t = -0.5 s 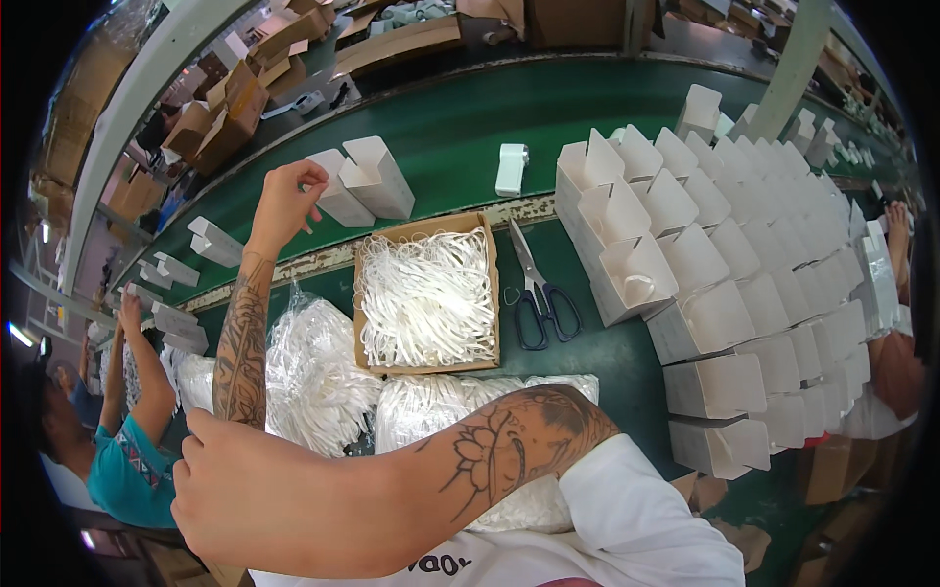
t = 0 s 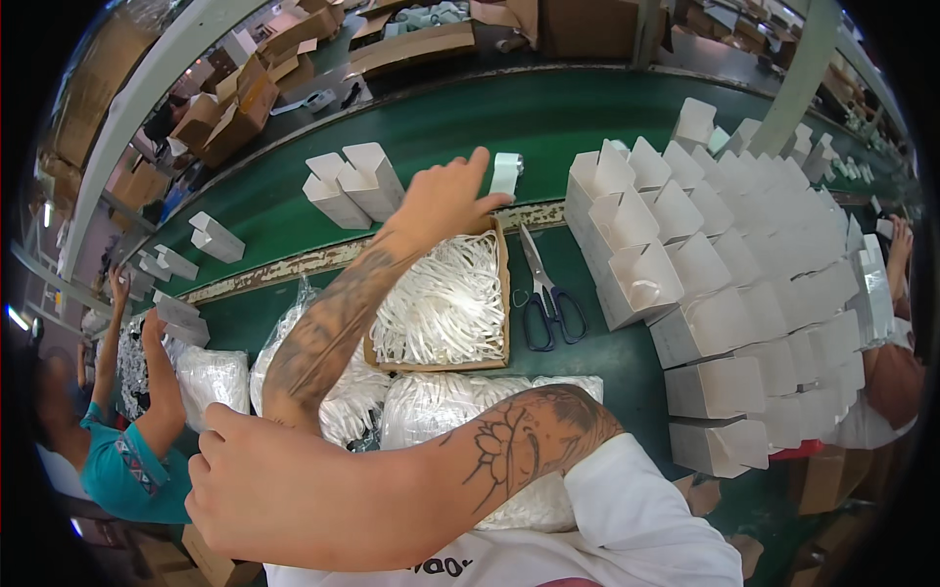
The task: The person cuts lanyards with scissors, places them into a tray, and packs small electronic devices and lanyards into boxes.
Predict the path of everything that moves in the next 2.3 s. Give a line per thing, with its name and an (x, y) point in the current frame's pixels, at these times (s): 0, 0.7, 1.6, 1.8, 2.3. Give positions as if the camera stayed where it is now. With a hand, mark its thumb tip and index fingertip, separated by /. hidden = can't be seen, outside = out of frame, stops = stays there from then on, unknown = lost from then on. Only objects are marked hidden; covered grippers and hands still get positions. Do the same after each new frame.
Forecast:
small pale mint electronic device: (505, 175) (318, 201) hidden hidden hidden
small pale mint electronic device: hidden hidden (554, 149) (554, 149) (517, 158)
left hand: (502, 201)/(477, 165) (287, 183)/(293, 169) (274, 196)/(269, 193) (480, 167)/(474, 155) (526, 184)/(522, 157)
right hand: (268, 507)/(255, 487) (281, 539)/(257, 525) (265, 509)/(260, 502) (280, 495)/(261, 470) (264, 550)/(251, 533)

